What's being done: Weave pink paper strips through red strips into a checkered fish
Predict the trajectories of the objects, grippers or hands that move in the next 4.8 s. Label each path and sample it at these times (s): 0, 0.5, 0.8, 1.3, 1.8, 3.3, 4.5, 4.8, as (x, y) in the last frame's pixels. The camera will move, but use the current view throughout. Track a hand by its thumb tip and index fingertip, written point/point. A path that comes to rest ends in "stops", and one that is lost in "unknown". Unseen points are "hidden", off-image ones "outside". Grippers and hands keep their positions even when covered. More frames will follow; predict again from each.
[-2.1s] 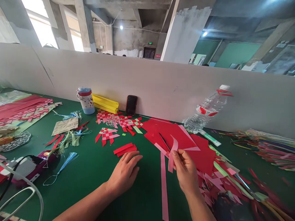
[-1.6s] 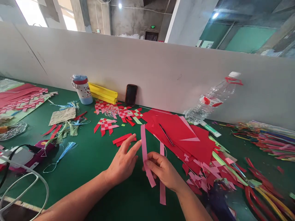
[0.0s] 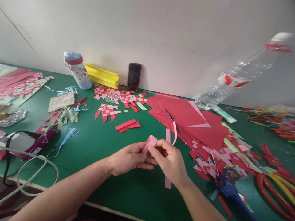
pink paper strip: (151, 143) (156, 146) (162, 141) (164, 147) (165, 149) (165, 151) (165, 154) (164, 154)
pink paper strip: (175, 133) (186, 151) (188, 153) (191, 156) stops
left hand: (153, 154)/(159, 150) (152, 157)/(148, 131) (154, 152)/(148, 149) (152, 147)/(147, 149) (152, 147)/(152, 151) (153, 146)/(151, 153) (151, 143)/(149, 150) (152, 146)/(146, 149)
right hand: (149, 146)/(152, 152) (148, 145)/(150, 151) (157, 139)/(157, 144) (150, 143)/(148, 149) (152, 143)/(150, 147) (152, 143)/(152, 150) (151, 145)/(151, 153) (151, 145)/(151, 153)

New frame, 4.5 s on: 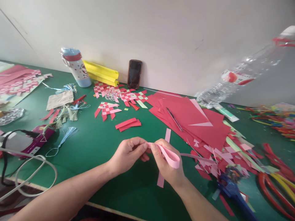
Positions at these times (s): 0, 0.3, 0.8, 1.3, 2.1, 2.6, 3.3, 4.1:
pink paper strip: (167, 153) (166, 154) (165, 154) (165, 152) (157, 140) (157, 141) (156, 143) (164, 145)
left hand: (152, 143)/(150, 150) (153, 146)/(147, 148) (152, 144)/(148, 150) (150, 144)/(144, 150) (148, 140)/(144, 146) (149, 143)/(143, 147) (147, 146)/(142, 149) (151, 149)/(145, 151)
right hand: (152, 144)/(152, 152) (152, 145)/(152, 153) (152, 145)/(150, 153) (152, 145)/(150, 152) (166, 136)/(164, 145) (167, 136)/(164, 144) (170, 136)/(162, 141) (153, 144)/(152, 149)

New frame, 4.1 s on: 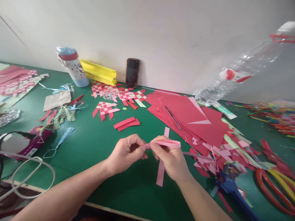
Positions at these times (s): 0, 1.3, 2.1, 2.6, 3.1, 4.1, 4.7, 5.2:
pink paper strip: (162, 144) (150, 142) (149, 145) (147, 148) (147, 143) (133, 126) (132, 130) (132, 130)
pink paper strip: (161, 168) (161, 168) (161, 168) (161, 168) (161, 168) (161, 168) (145, 148) (141, 127)
pink paper strip: (193, 155) (193, 156) (192, 156) (186, 158) (162, 158) (166, 158) (158, 150) (149, 146)
left hand: (149, 147)/(143, 150) (146, 144)/(146, 153) (146, 146)/(146, 154) (147, 147)/(149, 151) (145, 144)/(147, 147) (126, 129)/(127, 122) (151, 152)/(150, 137) (141, 132)/(142, 133)
right hand: (151, 142)/(151, 148) (159, 135)/(156, 143) (157, 137)/(155, 141) (147, 148)/(149, 153) (162, 135)/(161, 139) (167, 137)/(163, 130) (163, 132)/(161, 131) (155, 144)/(155, 142)

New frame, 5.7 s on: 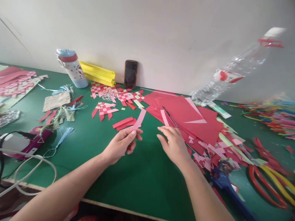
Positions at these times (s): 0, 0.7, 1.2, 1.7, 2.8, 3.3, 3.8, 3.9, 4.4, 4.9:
pink paper strip: (139, 122) (151, 147) (148, 148) (140, 144) (156, 138) (159, 141) stops
left hand: (137, 130)/(141, 133) (144, 138)/(154, 153) (150, 147)/(152, 143) (147, 138)/(146, 142) (150, 148)/(146, 149) (149, 146)/(144, 147) (148, 144)/(144, 146) (148, 144)/(144, 146) (148, 144)/(143, 145) (148, 143)/(142, 146)
right hand: (158, 134)/(157, 129) (154, 140)/(147, 135) (150, 144)/(141, 134) (152, 140)/(145, 131) (148, 139)/(151, 144) (145, 141)/(146, 146) (145, 141)/(146, 146) (145, 141)/(146, 146) (147, 138)/(145, 144) (147, 139)/(146, 145)

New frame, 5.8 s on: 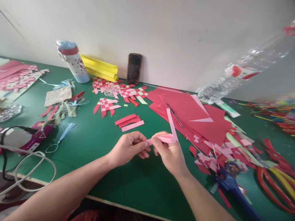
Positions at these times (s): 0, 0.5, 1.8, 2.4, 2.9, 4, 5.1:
pink paper strip: (161, 139) (156, 138) (161, 138) (157, 138) (162, 139) (131, 118) (138, 125)
pink paper strip: (171, 123) (171, 123) (171, 123) (171, 123) (171, 123) (172, 125) (163, 124)
left hand: (153, 142)/(147, 145) (153, 141)/(148, 144) (153, 144)/(149, 145) (151, 141)/(146, 144) (152, 141)/(147, 145) (121, 122)/(123, 124) (137, 136)/(140, 133)
right hand: (153, 137)/(153, 143) (165, 129)/(165, 143) (153, 135)/(154, 143) (169, 128)/(167, 140) (148, 142)/(151, 143) (173, 129)/(176, 125) (174, 134)/(171, 134)

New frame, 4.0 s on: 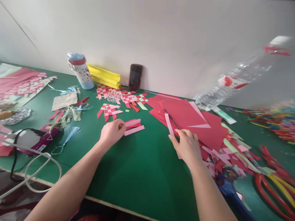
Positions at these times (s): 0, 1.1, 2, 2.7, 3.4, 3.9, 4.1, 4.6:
pink paper strip: (132, 123) (139, 129) stops
pink paper strip: (171, 130) (162, 129) (155, 132) (148, 149) (152, 141) (155, 140) (160, 137) (159, 138)
left hand: (123, 127)/(124, 129) (137, 140)/(141, 137) (139, 137)/(144, 134) (137, 131)/(142, 128) (153, 153)/(158, 151) (153, 154)/(149, 131) (154, 152)/(151, 150) (153, 147)/(152, 150)
right hand: (172, 134)/(174, 130) (173, 139)/(170, 139) (166, 138)/(166, 140) (149, 156)/(149, 163) (150, 145)/(149, 147) (147, 144)/(149, 150) (155, 140)/(156, 144) (152, 141)/(151, 143)

